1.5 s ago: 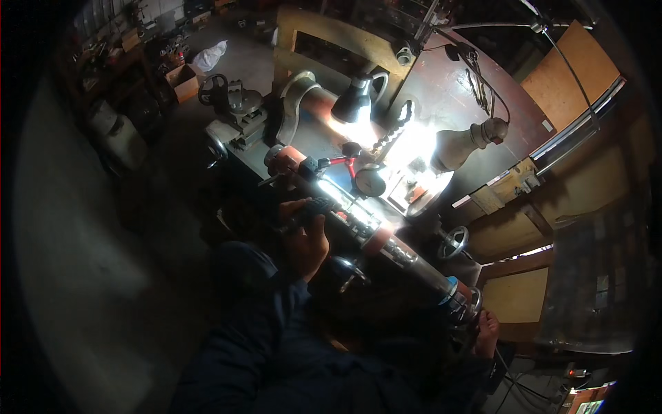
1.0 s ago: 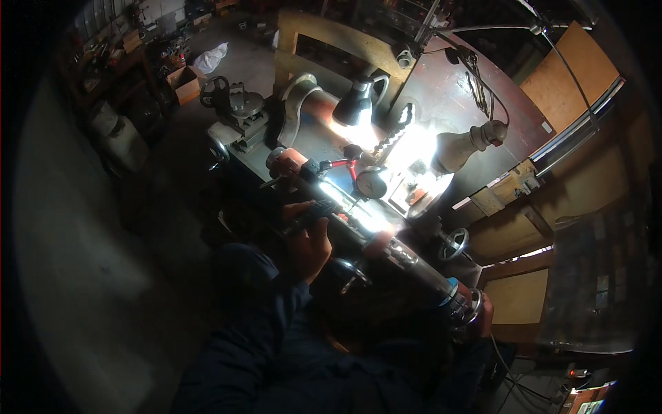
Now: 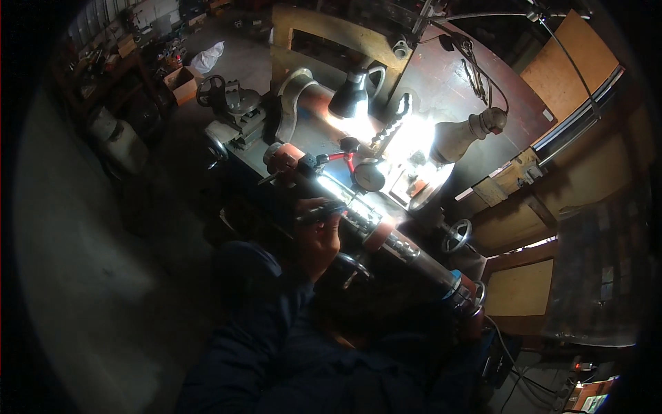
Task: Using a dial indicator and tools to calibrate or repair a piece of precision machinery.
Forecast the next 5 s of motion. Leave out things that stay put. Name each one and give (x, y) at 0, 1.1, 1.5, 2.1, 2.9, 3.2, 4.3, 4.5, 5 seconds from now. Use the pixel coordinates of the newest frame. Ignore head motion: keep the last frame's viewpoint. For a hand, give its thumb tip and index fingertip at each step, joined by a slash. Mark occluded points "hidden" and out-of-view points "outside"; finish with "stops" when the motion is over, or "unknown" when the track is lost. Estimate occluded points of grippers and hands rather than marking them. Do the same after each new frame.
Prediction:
blue-handled hand tool: (322, 212) (308, 207) (308, 207) (309, 207) (314, 207) (318, 211) (306, 209) stops
left hand: (344, 217)/(333, 205) (321, 210)/(308, 199) (320, 211)/(306, 197) (325, 209)/(311, 197) (327, 209)/(316, 197) (335, 214)/(323, 202) (321, 210)/(308, 201) (323, 213)/(312, 205) (324, 213)/(316, 207)
right hand: (460, 299)/(457, 299) (489, 288)/(485, 289) (460, 294)/(457, 295) (492, 298)/(486, 304) (462, 296)/(462, 296) (464, 296)/(464, 298) (458, 312)/(460, 310) (475, 317)/(469, 316) (490, 285)/(483, 289)

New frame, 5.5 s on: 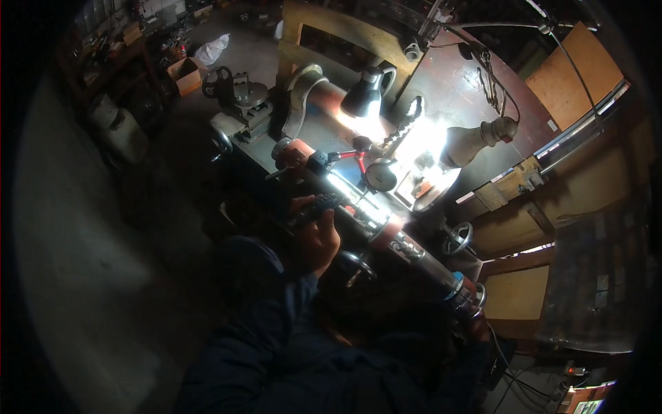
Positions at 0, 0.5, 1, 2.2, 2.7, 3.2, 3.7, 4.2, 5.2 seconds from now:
blue-handled hand tool: (316, 207) (318, 208) (317, 208) (341, 212) (346, 218) (328, 219) stops
left hand: (330, 209)/(322, 202) (334, 211)/(326, 202) (334, 211)/(326, 202) (357, 216)/(351, 205) (357, 220)/(350, 206) (345, 220)/(331, 207) stops
right hand: (457, 306)/(457, 306) (490, 304)/(482, 308) (468, 294)/(461, 296) (461, 294)/(457, 294) (461, 295)/(458, 294) (461, 300)/(458, 297) (476, 318)/(471, 319) (488, 286)/(480, 290) (484, 311)/(479, 317)

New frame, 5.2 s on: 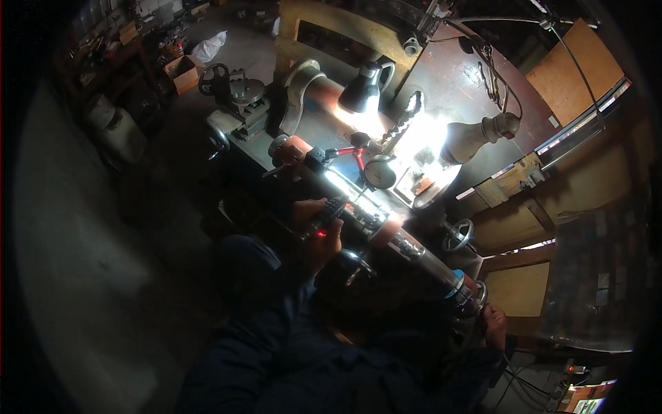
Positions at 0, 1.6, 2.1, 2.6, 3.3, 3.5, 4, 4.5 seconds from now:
blue-handled hand tool: (325, 216) (334, 218) (331, 219) (317, 213) (319, 214) (319, 213) (318, 212) (359, 256)
left hand: (343, 220)/(325, 204) (350, 219)/(338, 205) (348, 214)/(338, 204) (335, 212)/(323, 201) (338, 214)/(323, 201) (335, 213)/(322, 200) (336, 214)/(320, 200) (374, 256)/(364, 241)

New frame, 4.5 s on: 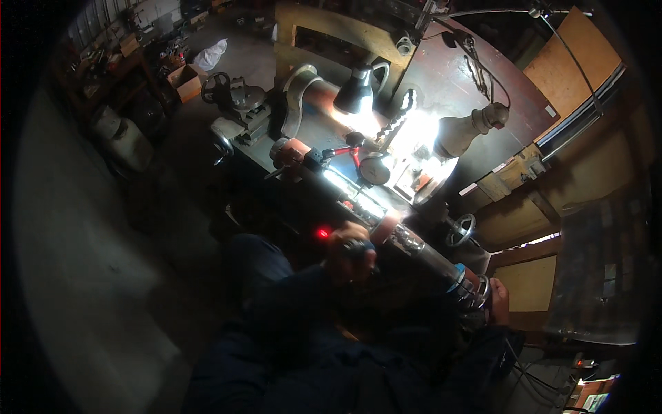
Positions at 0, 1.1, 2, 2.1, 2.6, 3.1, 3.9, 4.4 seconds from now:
dial indicator on red articulated stand: (374, 171) (374, 171) (374, 171) (374, 171) (374, 173) (392, 186) (396, 184) (396, 182)
left hand: (373, 251)/(363, 236) (316, 143)/(321, 144) (328, 161)/(324, 147) (329, 159)/(322, 145) (329, 173)/(331, 143) (341, 182)/(349, 173) (340, 181)/(341, 175) (353, 156)/(344, 163)
right hand: (491, 280)/(483, 283) (475, 373)/(481, 378) (485, 300)/(495, 291) (448, 269)/(455, 255) (364, 190)/(379, 181) (380, 201)/(390, 187) (380, 202)/(389, 187) (393, 177)/(396, 173)

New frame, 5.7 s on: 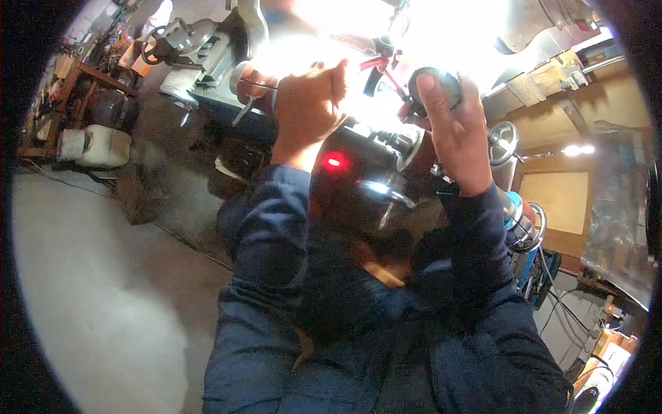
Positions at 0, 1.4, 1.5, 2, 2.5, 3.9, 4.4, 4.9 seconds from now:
blue-handled hand tool: hidden hidden hidden hidden hidden (531, 252) (551, 234) (587, 223)
chrome spindle handwheel: (533, 228) (531, 229) (532, 228) (526, 223) (526, 223) (528, 224) (532, 227) (546, 234)
left hand: (347, 64)/(338, 81) (335, 62)/(335, 55) (335, 62)/(334, 55) (302, 53)/(297, 47) (266, 41)/(259, 40) (364, 131)/(368, 129) (389, 134)/(385, 136) (380, 137)/(378, 137)
right hand: (422, 80)/(425, 77) (524, 219)/(518, 218) (522, 233)/(517, 233) (510, 228)/(504, 226) (505, 307)/(503, 307) (521, 248)/(525, 241) (545, 218)/(540, 218) (600, 216)/(597, 200)

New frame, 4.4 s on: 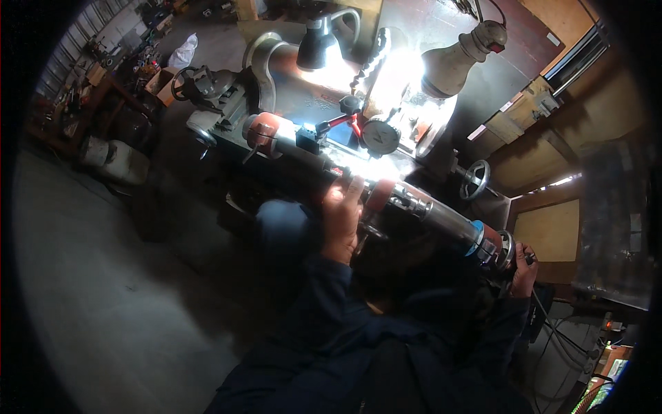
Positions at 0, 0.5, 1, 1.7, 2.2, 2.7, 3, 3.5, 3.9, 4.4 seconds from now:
blue-handled hand tool: (528, 258) (554, 236) (452, 171) (432, 169) (456, 174) (462, 185) (459, 177) (434, 179) (449, 183) (445, 172)
left hand: (360, 175)/(359, 177) (354, 178)/(354, 178) (352, 182)/(350, 176) (353, 182)/(354, 178) (357, 181)/(360, 180) (325, 176)/(345, 190) (347, 182)/(348, 178) (353, 183)/(357, 172) (354, 180)/(358, 180) (362, 175)/(357, 174)
right hand: (520, 244)/(515, 245) (566, 226)/(563, 212) (463, 161)/(463, 152) (435, 158)/(439, 149) (467, 163)/(469, 150) (478, 177)/(478, 163) (472, 170)/(475, 155) (436, 170)/(443, 156) (456, 162)/(462, 154) (447, 172)/(462, 150)

